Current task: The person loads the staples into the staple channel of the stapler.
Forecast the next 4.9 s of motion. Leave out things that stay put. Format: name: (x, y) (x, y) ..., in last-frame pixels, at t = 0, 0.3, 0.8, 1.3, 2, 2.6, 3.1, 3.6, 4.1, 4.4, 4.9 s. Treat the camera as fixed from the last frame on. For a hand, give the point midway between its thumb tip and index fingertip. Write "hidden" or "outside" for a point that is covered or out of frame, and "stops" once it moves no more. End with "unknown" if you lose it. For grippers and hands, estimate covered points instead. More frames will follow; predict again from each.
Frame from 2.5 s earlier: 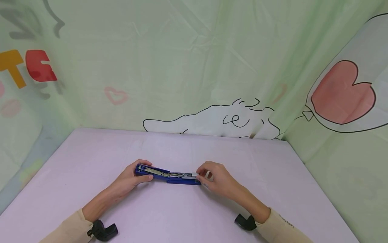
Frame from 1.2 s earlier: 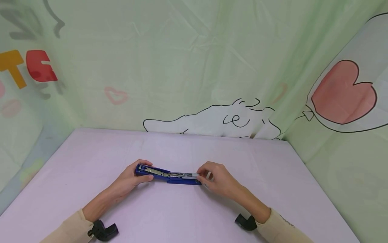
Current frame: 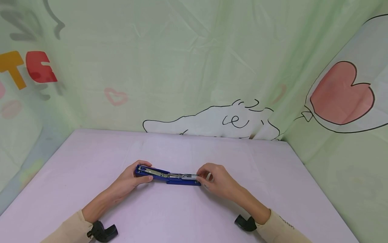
left hand: (162, 171) (162, 171) (161, 171) (162, 173) (162, 171) (164, 170) (165, 169) (167, 168) (170, 167) (171, 168) (174, 168)

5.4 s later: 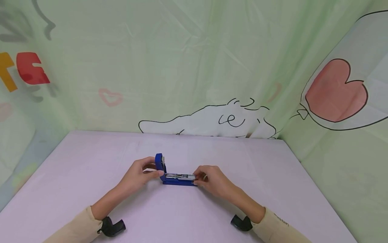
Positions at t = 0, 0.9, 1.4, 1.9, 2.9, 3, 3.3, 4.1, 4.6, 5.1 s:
blue stapler: (171, 175) (173, 175) (174, 175) (176, 174) (178, 174) stops
left hand: (173, 167) (175, 167) (177, 167) (179, 168) (184, 169) (184, 169) (185, 169) (187, 170) stops

